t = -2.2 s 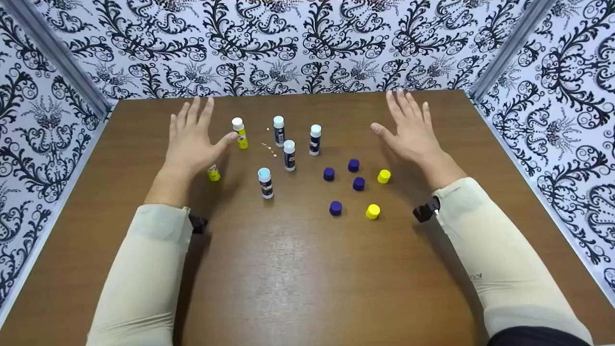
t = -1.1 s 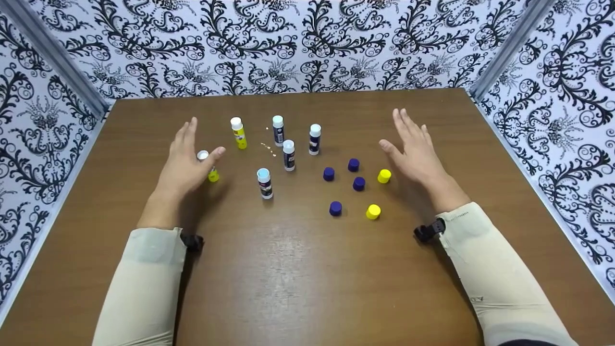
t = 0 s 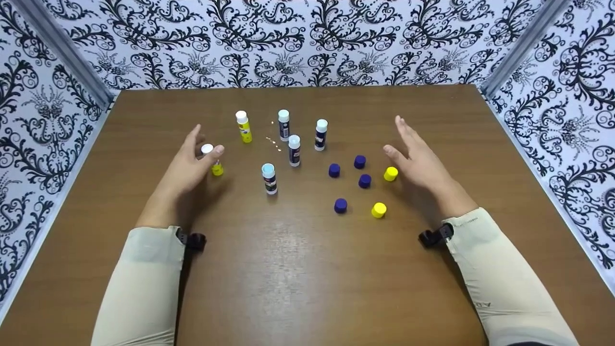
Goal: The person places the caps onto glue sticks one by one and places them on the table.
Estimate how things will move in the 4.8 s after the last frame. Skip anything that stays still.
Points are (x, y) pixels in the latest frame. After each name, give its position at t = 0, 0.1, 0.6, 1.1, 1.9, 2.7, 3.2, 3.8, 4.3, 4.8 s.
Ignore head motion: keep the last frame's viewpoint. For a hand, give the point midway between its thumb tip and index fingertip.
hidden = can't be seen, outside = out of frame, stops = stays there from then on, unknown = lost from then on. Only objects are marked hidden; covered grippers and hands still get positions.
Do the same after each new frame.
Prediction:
left hand: (212, 138) (213, 140) (217, 148) (220, 153) (220, 164) stops
right hand: (393, 134) (392, 135) (392, 137) (390, 141) (386, 148) (386, 166) (388, 175) stops

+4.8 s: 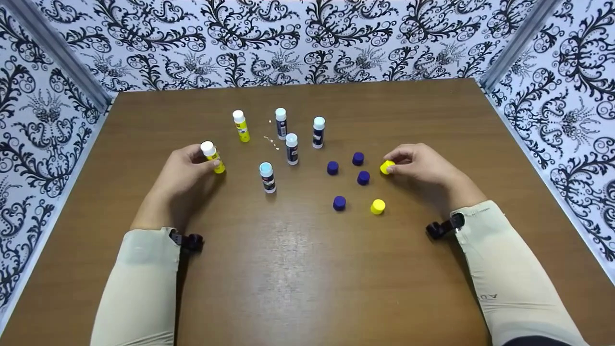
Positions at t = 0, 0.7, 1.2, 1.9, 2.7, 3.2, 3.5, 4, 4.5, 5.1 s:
yellow glue stick: (213, 158) (218, 157) (221, 157) (226, 158) (234, 161) (239, 162) (243, 164) (249, 164) (258, 170) (274, 182)
yellow cap: (387, 167) (385, 164) (382, 163) (379, 161) (375, 161) (373, 162) (371, 163) (371, 164) (368, 164) (363, 167)
left hand: (219, 162) (225, 162) (227, 163) (234, 164) (242, 166) (246, 167) (251, 167) (258, 169) (267, 175) (283, 190)
right hand: (387, 168) (385, 165) (383, 164) (381, 162) (377, 162) (375, 163) (374, 163) (373, 164) (370, 164) (365, 168)

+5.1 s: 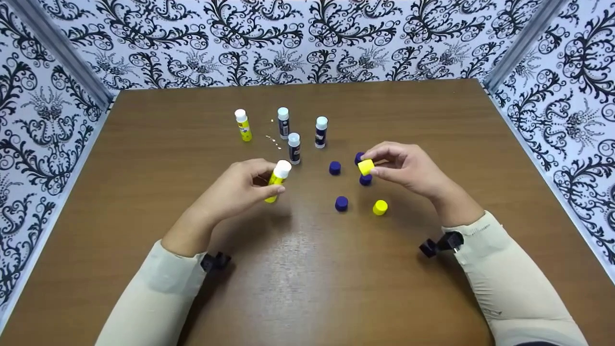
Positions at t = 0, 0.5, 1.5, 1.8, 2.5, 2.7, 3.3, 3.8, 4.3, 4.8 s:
yellow glue stick: (277, 182) (285, 187) (316, 181) (321, 184) (325, 190) stops
yellow cap: (366, 167) (357, 171) (352, 168) (350, 169) (344, 176) (343, 177) (344, 178) (342, 182) stops
left hand: (285, 190) (294, 195) (326, 189) (331, 192) (334, 199) stops
right hand: (368, 168) (359, 174) (355, 171) (353, 173) (349, 179) (348, 181) (348, 180) (346, 185) stops

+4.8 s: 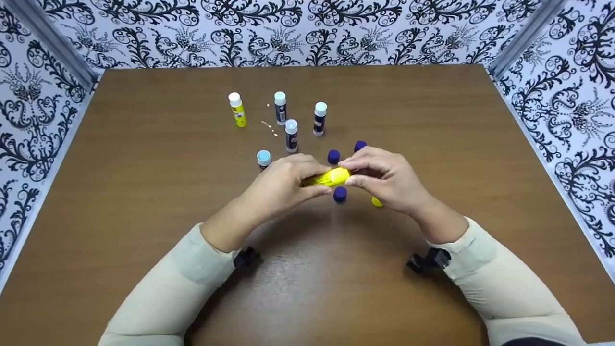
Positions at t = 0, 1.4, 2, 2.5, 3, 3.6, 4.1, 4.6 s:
yellow glue stick: (323, 180) (328, 178) (312, 162) (289, 145) (266, 124) (240, 109) (222, 103) (216, 101)
yellow cap: (340, 175) (348, 171) (328, 152) (297, 131) (267, 108) (237, 93) (216, 88) (211, 87)
left hand: (335, 187) (340, 184) (321, 169) (297, 147) (271, 126) (243, 109) (224, 101) (219, 99)
right hand: (346, 178) (350, 174) (355, 167) (354, 165) (355, 165) (355, 165) (361, 156) (362, 152)

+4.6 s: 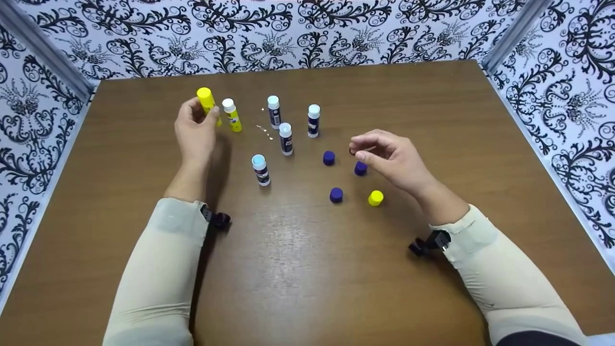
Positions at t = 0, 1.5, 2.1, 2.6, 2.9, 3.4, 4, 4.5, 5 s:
left hand: (213, 106) (214, 111) (215, 112) (216, 114) (216, 114) (212, 112) (209, 102) (220, 97) (230, 98)

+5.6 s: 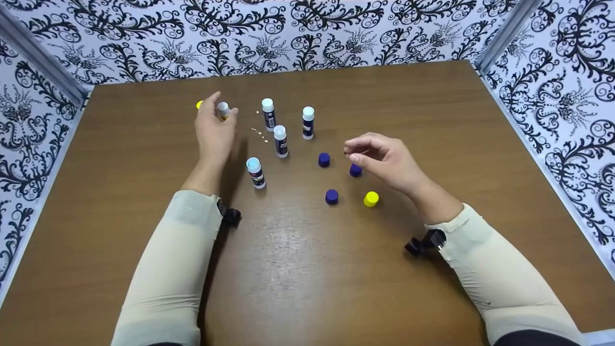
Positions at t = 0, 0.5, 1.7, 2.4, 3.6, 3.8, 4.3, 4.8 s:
yellow glue stick: (225, 113) (228, 119) (231, 122) (232, 122) (233, 122) (231, 121) (230, 119) (239, 118)
yellow cap: (371, 199) (371, 199) (371, 199) (369, 199) (371, 198) (370, 198) (366, 191) (360, 177)
left hand: (228, 103) (228, 107) (230, 113) (233, 117) (234, 117) (232, 115) (232, 113) (242, 113)
right hand: (351, 155) (350, 155) (360, 171) (368, 201) (371, 206) (370, 205) (364, 196) (359, 181)

